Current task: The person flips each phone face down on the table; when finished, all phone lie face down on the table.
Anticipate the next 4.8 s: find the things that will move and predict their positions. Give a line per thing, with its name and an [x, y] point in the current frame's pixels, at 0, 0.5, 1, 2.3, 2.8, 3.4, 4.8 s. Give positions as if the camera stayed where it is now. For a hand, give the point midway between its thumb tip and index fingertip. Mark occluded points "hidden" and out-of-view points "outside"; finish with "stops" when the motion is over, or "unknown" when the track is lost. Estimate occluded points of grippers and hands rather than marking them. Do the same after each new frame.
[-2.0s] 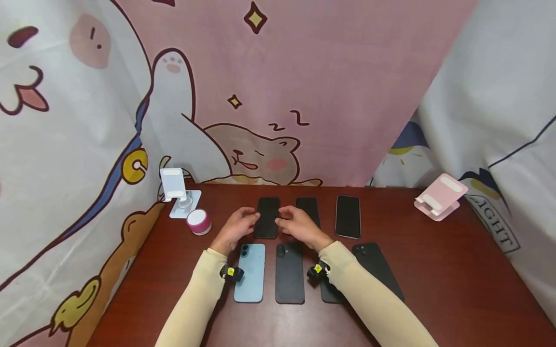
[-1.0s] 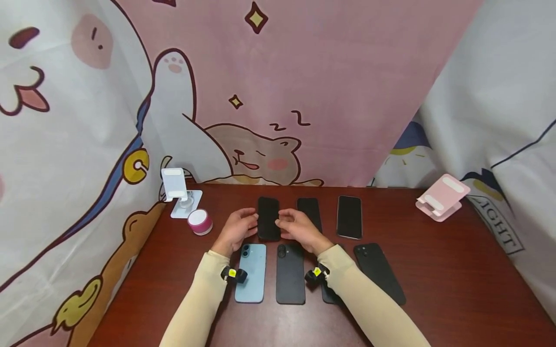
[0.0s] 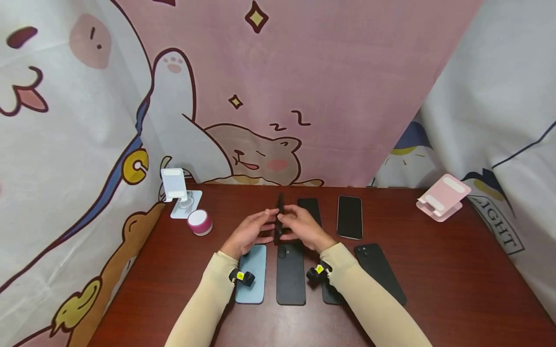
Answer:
left hand: [280, 211] [280, 215] [275, 216] [270, 214] [268, 214] [270, 214] [308, 215]
right hand: [285, 213] [289, 214] [286, 212] [289, 215] [289, 215] [292, 213] [323, 209]

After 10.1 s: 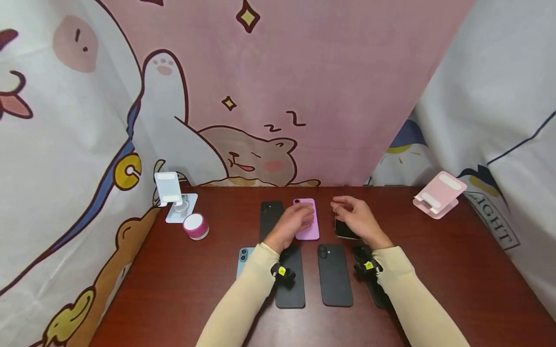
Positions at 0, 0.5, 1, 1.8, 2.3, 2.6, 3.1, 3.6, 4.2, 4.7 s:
left hand: [319, 208] [337, 206] [342, 204] [339, 205] [346, 204] [351, 210] [341, 208] [335, 205] stops
right hand: [340, 203] [363, 204] [364, 206] [356, 208] [351, 206] [357, 209] [358, 204] [359, 205] [358, 208] [358, 210]

